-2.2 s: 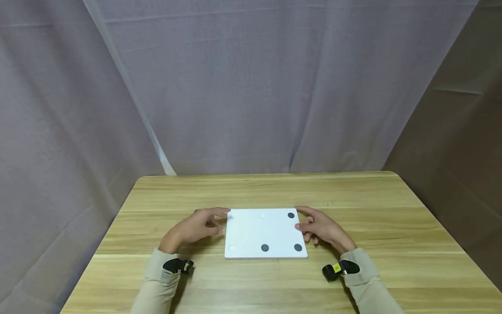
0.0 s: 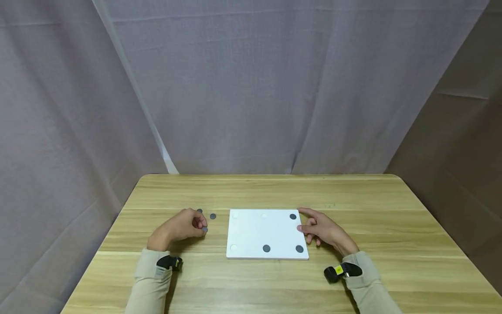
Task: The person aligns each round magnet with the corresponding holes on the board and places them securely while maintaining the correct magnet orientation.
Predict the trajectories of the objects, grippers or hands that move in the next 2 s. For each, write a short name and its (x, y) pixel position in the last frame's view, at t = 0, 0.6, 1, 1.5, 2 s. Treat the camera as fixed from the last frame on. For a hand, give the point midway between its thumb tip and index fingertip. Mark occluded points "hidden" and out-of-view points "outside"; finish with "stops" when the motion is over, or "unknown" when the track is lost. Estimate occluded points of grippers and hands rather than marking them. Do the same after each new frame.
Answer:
round dark gray magnet: (204, 230) (210, 223) (216, 224) (222, 223) (230, 226)
left hand: (214, 230) (219, 226) (225, 225) (231, 225) (239, 228)

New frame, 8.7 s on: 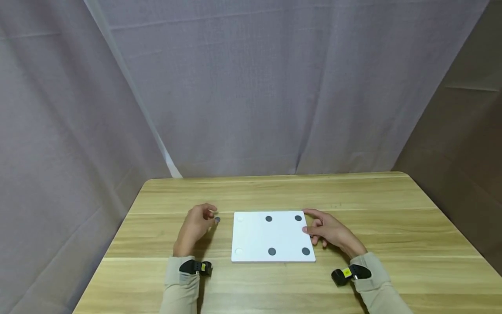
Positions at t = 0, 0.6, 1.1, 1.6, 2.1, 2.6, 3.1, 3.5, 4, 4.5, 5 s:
round dark gray magnet: (217, 220) (217, 220) (218, 220) (218, 220) (218, 217) (218, 216) (220, 214) (221, 212) (224, 212) (229, 214) (234, 216)

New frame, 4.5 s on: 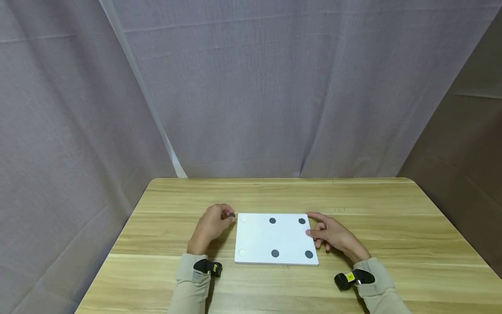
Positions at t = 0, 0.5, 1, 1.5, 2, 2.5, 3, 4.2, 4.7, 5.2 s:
round dark gray magnet: (232, 215) (237, 217) (240, 218) stops
left hand: (243, 216) (248, 218) (251, 219) (254, 219) (254, 219) (255, 219) (254, 217) (225, 214) (219, 213) (218, 214)

